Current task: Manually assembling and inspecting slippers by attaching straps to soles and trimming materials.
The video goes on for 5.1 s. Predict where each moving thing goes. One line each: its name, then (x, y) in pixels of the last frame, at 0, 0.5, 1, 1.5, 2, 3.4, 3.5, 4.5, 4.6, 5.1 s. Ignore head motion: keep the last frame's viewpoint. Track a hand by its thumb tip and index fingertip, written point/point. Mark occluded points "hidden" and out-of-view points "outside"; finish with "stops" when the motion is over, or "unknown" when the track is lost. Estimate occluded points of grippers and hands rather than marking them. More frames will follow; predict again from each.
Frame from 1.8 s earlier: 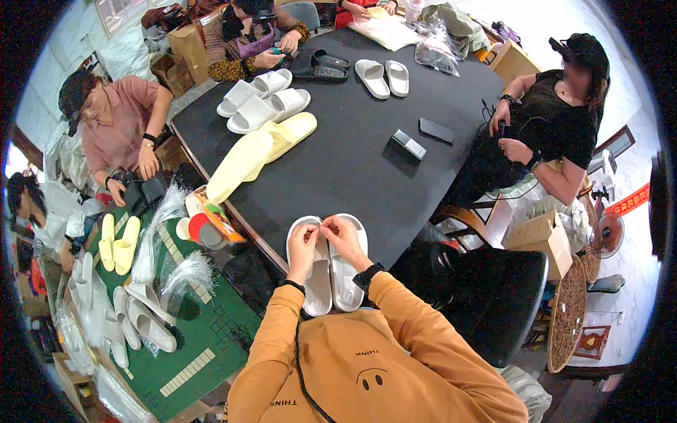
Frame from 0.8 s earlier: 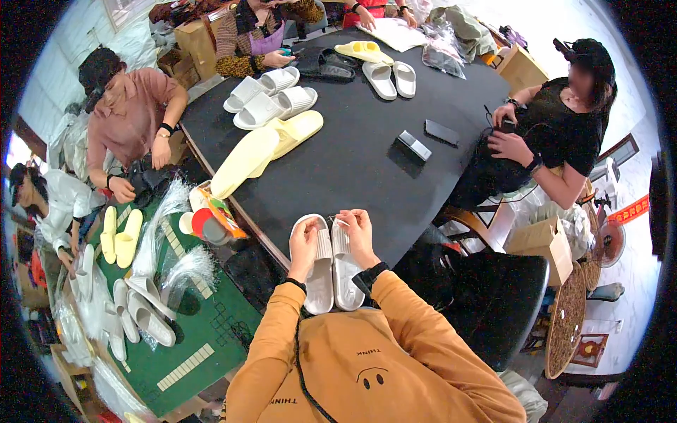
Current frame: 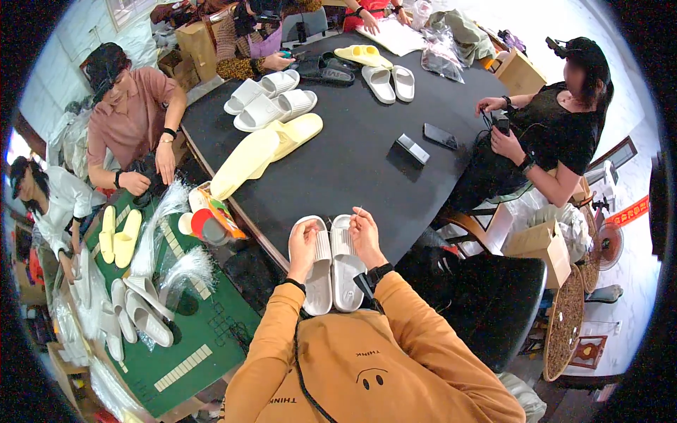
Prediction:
white ribbed slipper: (316, 271) (316, 271) (316, 271) (316, 271) (316, 271) (316, 271) (305, 263) (206, 283) (172, 305) (140, 371)
white ribbed slipper: (346, 269) (346, 269) (346, 269) (346, 269) (346, 269) (346, 269) (343, 266) (266, 266) (225, 288) (160, 358)
needle with thin wire loop: (352, 210) (345, 210) (340, 217) (337, 218) (341, 217) (347, 215) (346, 215) (368, 232) (368, 231) (363, 239)
left hand: (313, 230)/(315, 222) (310, 225)/(312, 220) (316, 241)/(323, 231) (339, 259)/(344, 247) (332, 262)/(342, 247) (322, 287)/(325, 273) (329, 291)/(332, 273) (275, 299)/(264, 288) (235, 317)/(229, 312) (155, 371)/(148, 363)
right hand: (358, 212)/(355, 207) (352, 215)/(347, 211) (347, 219)/(343, 213) (343, 221)/(336, 219) (345, 223)/(335, 219) (353, 210)/(349, 212) (352, 210)/(348, 211) (375, 219)/(372, 220) (378, 219)/(373, 220) (373, 223)/(369, 221)

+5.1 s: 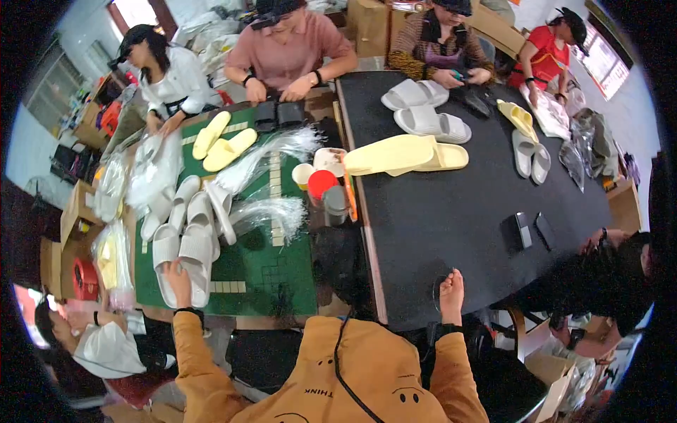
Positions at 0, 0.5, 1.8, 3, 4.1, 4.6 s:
white ribbed slipper: (167, 262) (182, 264) stops
white ribbed slipper: (419, 121) (419, 121) (417, 119) (396, 262) stops
white ribbed slipper: (451, 128) (451, 128) (448, 123) (435, 282) (443, 294) (439, 290)
needle with thin wire loop: (442, 280) (474, 280) (430, 266) hidden hidden hidden
left hand: (180, 270)/(178, 259) (302, 273)/(306, 261) (406, 113)/(405, 117) (381, 260)/(378, 267) (393, 273)/(399, 238) (383, 259)/(393, 227)
right hand: (459, 272)/(456, 269) (492, 277)/(492, 272) (432, 273)/(428, 267) (457, 292)/(452, 291) (461, 296)/(474, 299) (449, 297)/(455, 299)

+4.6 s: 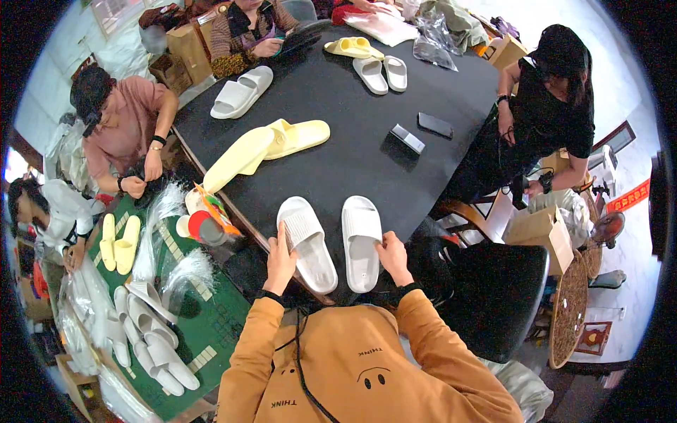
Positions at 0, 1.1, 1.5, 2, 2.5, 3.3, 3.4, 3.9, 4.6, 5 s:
white ribbed slipper: (307, 243) (306, 260) stops
white ribbed slipper: (362, 243) (343, 252) (339, 250) (339, 250) (339, 250) (337, 250) (337, 250) (332, 253) (334, 262) (334, 262)
needle with thin wire loop: hidden hidden (386, 220) (346, 233) (391, 238) (345, 258) (342, 255) (349, 239) (346, 198) (311, 197)
left hand: (293, 252)/(280, 221) (295, 272)/(280, 239) (296, 265)/(288, 246) (348, 289)/(350, 275) (338, 310)/(337, 305) (322, 299)/(317, 296) (321, 294)/(317, 292) (334, 280)/(317, 255) (337, 256)/(321, 254) (338, 257)/(320, 257)
right hand: (377, 243)/(386, 240) (360, 248)/(368, 242) (395, 224)/(388, 214) (357, 234)/(352, 220) (404, 233)/(401, 225) (347, 266)/(347, 255) (345, 265)/(345, 250) (357, 243)/(354, 241) (355, 212)/(352, 204) (319, 214)/(312, 200)

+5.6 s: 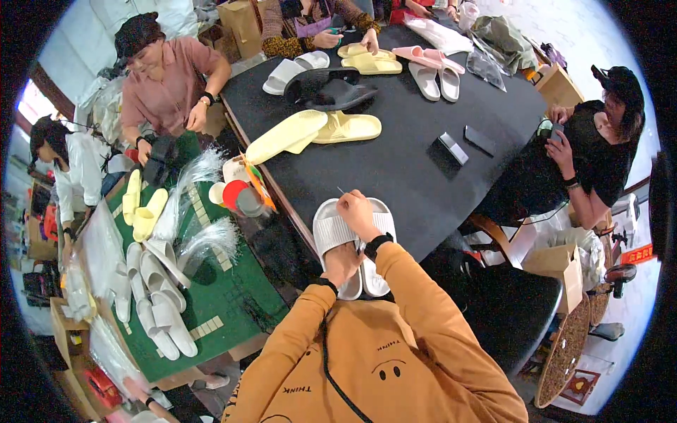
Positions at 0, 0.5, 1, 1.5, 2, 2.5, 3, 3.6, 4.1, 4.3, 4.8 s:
needle with thin wire loop: (342, 192) (360, 197) (360, 201) (363, 204) (354, 211) stops
left hand: (363, 252)/(350, 245) (361, 249)/(357, 244) (349, 212)/(350, 207) (352, 207)/(351, 206) (349, 210)/(348, 210) (347, 213)/(346, 211) stops
right hand: (340, 204)/(341, 203) (355, 207)/(357, 206) (356, 210)/(357, 208) (367, 210)/(368, 195) (360, 214)/(360, 208) (358, 213)/(357, 211) stops

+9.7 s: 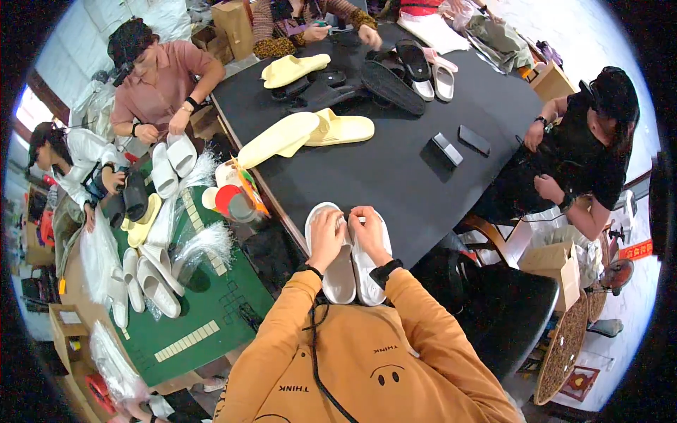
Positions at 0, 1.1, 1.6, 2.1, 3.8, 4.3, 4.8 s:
left hand: (343, 223)/(341, 214) (353, 249)/(347, 214) stops
right hand: (354, 216)/(354, 214) (354, 213)/(356, 210) (352, 216)/(355, 213) (353, 217)/(355, 212) (346, 218)/(348, 214) (348, 218)/(349, 215) (340, 220)/(341, 216)

